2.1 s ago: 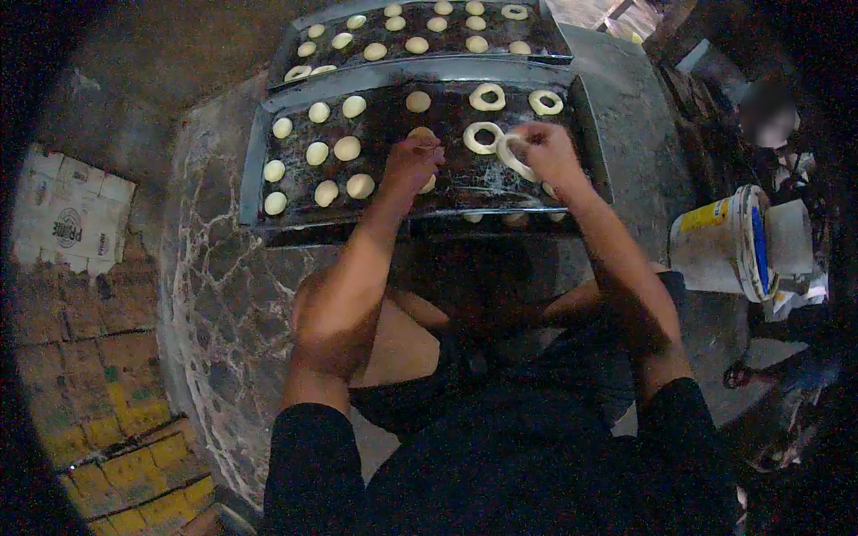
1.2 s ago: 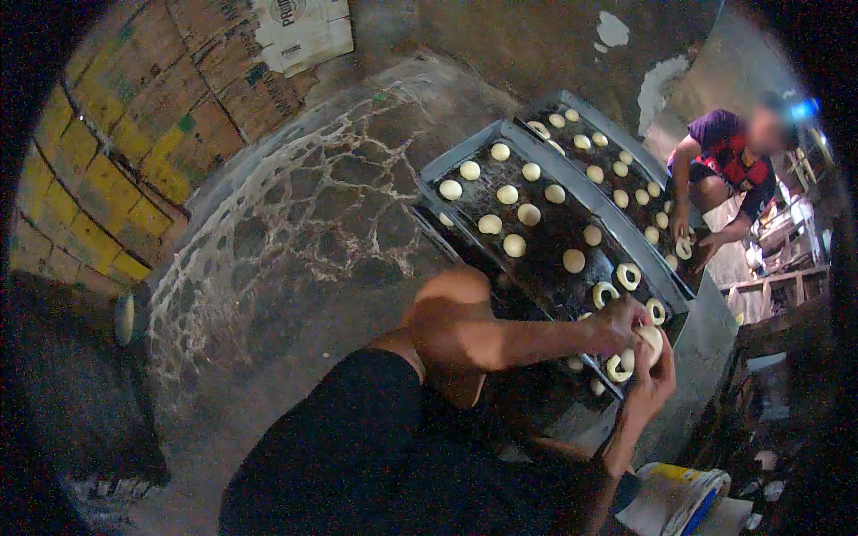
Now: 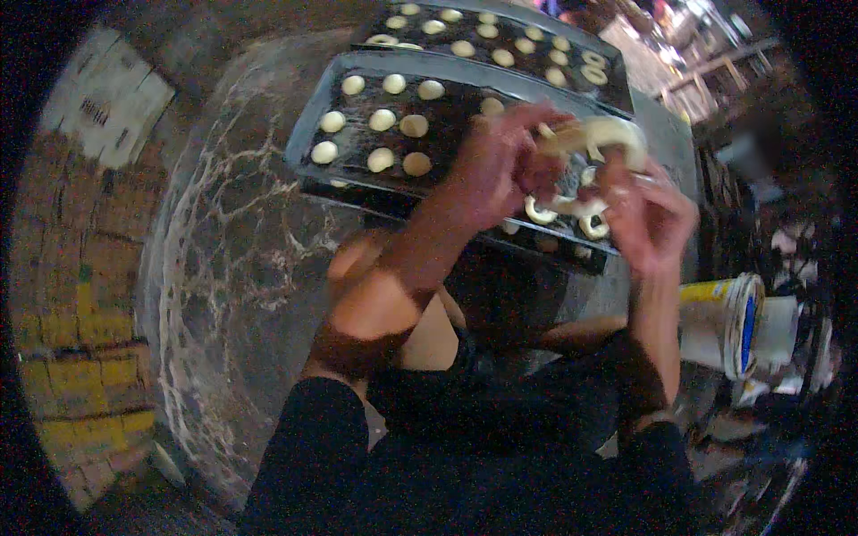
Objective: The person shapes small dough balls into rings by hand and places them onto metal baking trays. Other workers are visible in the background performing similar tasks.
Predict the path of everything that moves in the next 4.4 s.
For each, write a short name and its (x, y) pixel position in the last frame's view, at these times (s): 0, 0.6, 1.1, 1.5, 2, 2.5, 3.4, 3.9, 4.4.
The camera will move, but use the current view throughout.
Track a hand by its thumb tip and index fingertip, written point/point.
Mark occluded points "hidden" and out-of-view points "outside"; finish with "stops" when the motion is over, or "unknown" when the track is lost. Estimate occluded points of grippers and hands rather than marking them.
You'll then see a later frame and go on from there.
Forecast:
pale dough piece: (597, 145) (488, 184) (483, 191) stops
pale dough piece: (486, 143) (486, 143) (485, 146) (547, 154) (613, 204) (620, 212) (551, 155) (504, 135) (489, 144)
left hand: (542, 122)/(558, 117) (432, 73)/(444, 76) (473, 96)/(483, 98) (535, 166)/(537, 140) (592, 191)/(593, 155) (567, 198)/(591, 158) (483, 75)/(525, 95) (416, 82)/(429, 82) (446, 99)/(456, 98)
right hand: (640, 181)/(610, 145) (486, 176)/(488, 172) (490, 157)/(497, 145) (546, 151)/(564, 126) (596, 215)/(629, 186) (614, 255)/(618, 194) (590, 181)/(561, 148) (500, 126)/(496, 125) (497, 119)/(505, 104)

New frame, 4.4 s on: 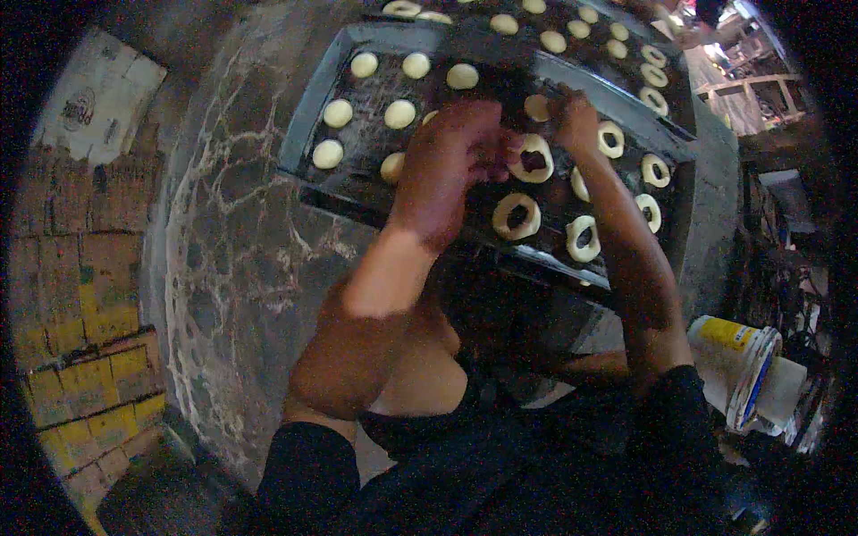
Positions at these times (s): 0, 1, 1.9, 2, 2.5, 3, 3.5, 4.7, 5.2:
pale dough piece: (538, 107) (640, 269) (665, 244) (577, 185) (556, 99) (544, 106) stops
pale dough piece: (442, 177) (442, 177) (442, 177) (442, 177) (442, 177) (465, 181) (631, 424) (517, 412) (455, 185)
left hand: (487, 116)/(500, 110) (634, 313)/(671, 254) (628, 230)/(643, 173) (491, 111)/(561, 109) (450, 161)/(442, 139) (471, 174)/(463, 157) (595, 362)/(596, 321) (239, 131)/(420, 50) (321, 122)/(326, 113)
right hand: (541, 118)/(551, 99) (663, 270)/(690, 237) (705, 286)/(689, 230) (627, 198)/(612, 185) (548, 85)/(555, 81) (590, 160)/(585, 152) (597, 380)/(641, 339) (622, 234)/(613, 189) (456, 169)/(460, 159)

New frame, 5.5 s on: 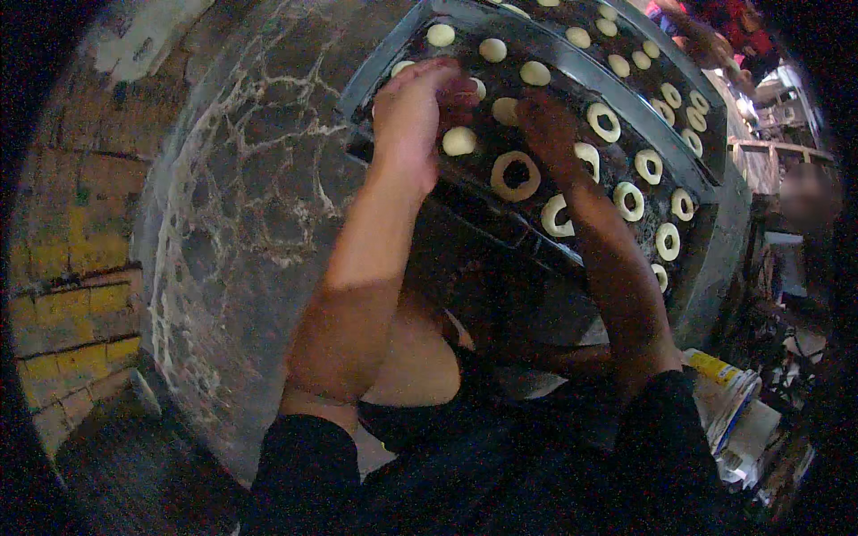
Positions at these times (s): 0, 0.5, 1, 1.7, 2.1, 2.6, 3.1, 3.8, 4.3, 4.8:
pale dough piece: (507, 111) (600, 134) (674, 240) (606, 313) (634, 324) (648, 315) (583, 166) (530, 121) stops
pale dough piece: (535, 72) (535, 72) (535, 72) (535, 72) (535, 72) (535, 72) (535, 72) (536, 78) (534, 131) (645, 276)
left hand: (447, 68)/(455, 68) (606, 153)/(593, 129) (673, 270)/(688, 230) (652, 346)/(668, 272) (678, 316)/(685, 314) (662, 237)/(685, 256) (495, 105)/(531, 97) (429, 118)/(449, 110) (522, 152)/(516, 120) (642, 290)/(662, 237)
right hand: (520, 113)/(523, 101) (614, 143)/(624, 110) (671, 262)/(700, 229) (609, 402)/(653, 321) (636, 349)/(668, 287) (670, 351)/(726, 256) (619, 175)/(619, 142) (537, 91)/(541, 80) (543, 141)/(565, 99) (646, 291)/(687, 247)

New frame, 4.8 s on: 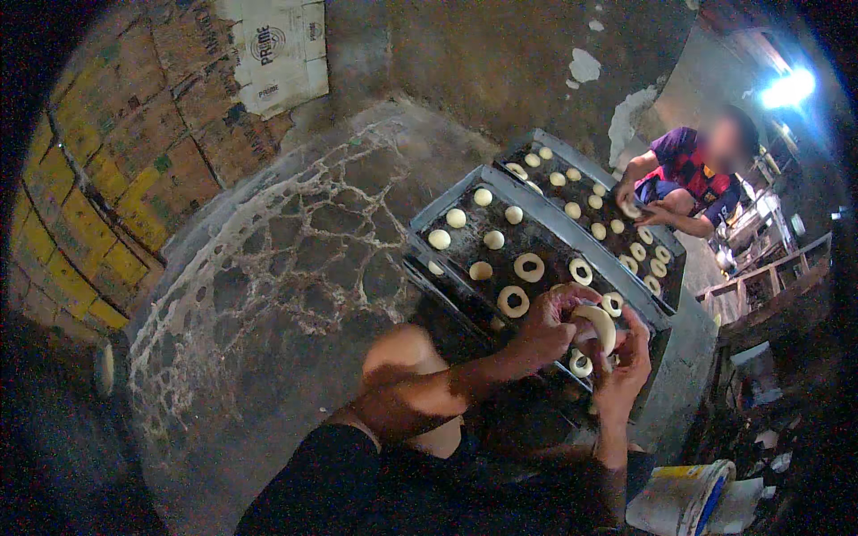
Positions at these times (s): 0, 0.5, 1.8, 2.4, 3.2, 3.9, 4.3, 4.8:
pale dough piece: (593, 328) (614, 339) (547, 242) stops
pale dough piece: (513, 214) (513, 214) (513, 214) (511, 225) (607, 348) (581, 313) (542, 261) (517, 208)
left hand: (590, 333)/(600, 302) (572, 341)/(597, 305) (449, 235)/(462, 238) (479, 244)/(483, 242) (582, 358)/(599, 311) (553, 280)/(571, 270) (476, 234)/(501, 235) (469, 241)/(488, 243)
right hand: (596, 342)/(620, 313) (619, 377)/(625, 330) (549, 232)/(555, 232) (510, 227)/(517, 211) (598, 347)/(615, 319) (574, 335)/(577, 304) (566, 258)/(565, 255) (513, 202)/(517, 200)

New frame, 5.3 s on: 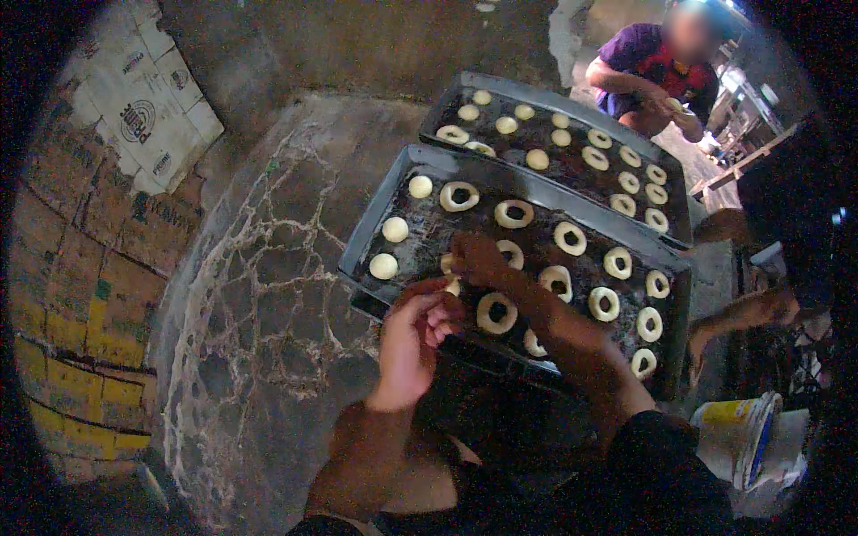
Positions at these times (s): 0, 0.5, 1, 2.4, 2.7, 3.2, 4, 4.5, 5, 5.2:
pale dough piece: (452, 263) (575, 384) (577, 406) (445, 234) stops
pale dough piece: (450, 287) (450, 287) (450, 287) (450, 287) (449, 286) (563, 359) (619, 419) (551, 406) (454, 268) (451, 274)
left hand: (428, 290)/(440, 278) (562, 376)/(570, 335) (570, 372)/(559, 311) (374, 283)/(402, 270) (391, 279)/(410, 269) (522, 346)/(521, 304) (571, 381)/(583, 346) (520, 346)/(551, 310) (388, 269)/(397, 261) (376, 264)/(380, 255)
right hand: (450, 260)/(454, 242) (567, 386)/(606, 321) (595, 419)/(602, 374) (445, 225)/(449, 217) (450, 278)/(456, 269) (537, 338)/(564, 288) (613, 411)/(601, 383) (608, 362)/(591, 331) (466, 260)/(466, 242) (441, 264)/(449, 251)

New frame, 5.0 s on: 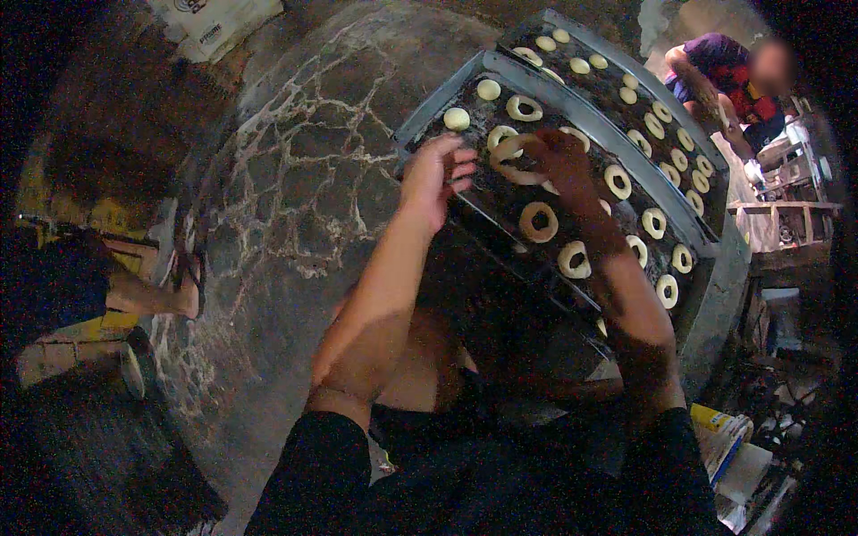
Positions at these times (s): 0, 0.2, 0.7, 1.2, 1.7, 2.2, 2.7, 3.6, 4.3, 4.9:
pale dough piece: (519, 158) (505, 173) (493, 184) stops
pale dough piece: (439, 149) (439, 150) (439, 151) (544, 202) (640, 330) (624, 323) (581, 292) (437, 157) (448, 159) (448, 159)
pale dough piece: (456, 119) (456, 119) (456, 119) (456, 119) (456, 119) (456, 119) (456, 119) (456, 119) (525, 221) (618, 400)
left hand: (456, 138)/(462, 138) (441, 135)/(444, 131) (434, 148)/(430, 140) (538, 205)/(534, 185) (635, 349)/(641, 308) (617, 294)/(641, 254) (588, 237)/(611, 232) (424, 164)/(424, 151) (538, 230)/(535, 203) (617, 452)/(650, 406)
right hand: (527, 159)/(529, 143) (494, 162)/(502, 154) (541, 247)/(547, 236) (616, 320)/(628, 297) (648, 332)/(666, 309) (647, 370)/(663, 291) (597, 269)/(589, 253) (444, 141)/(449, 134) (540, 234)/(567, 192) (636, 431)/(659, 411)

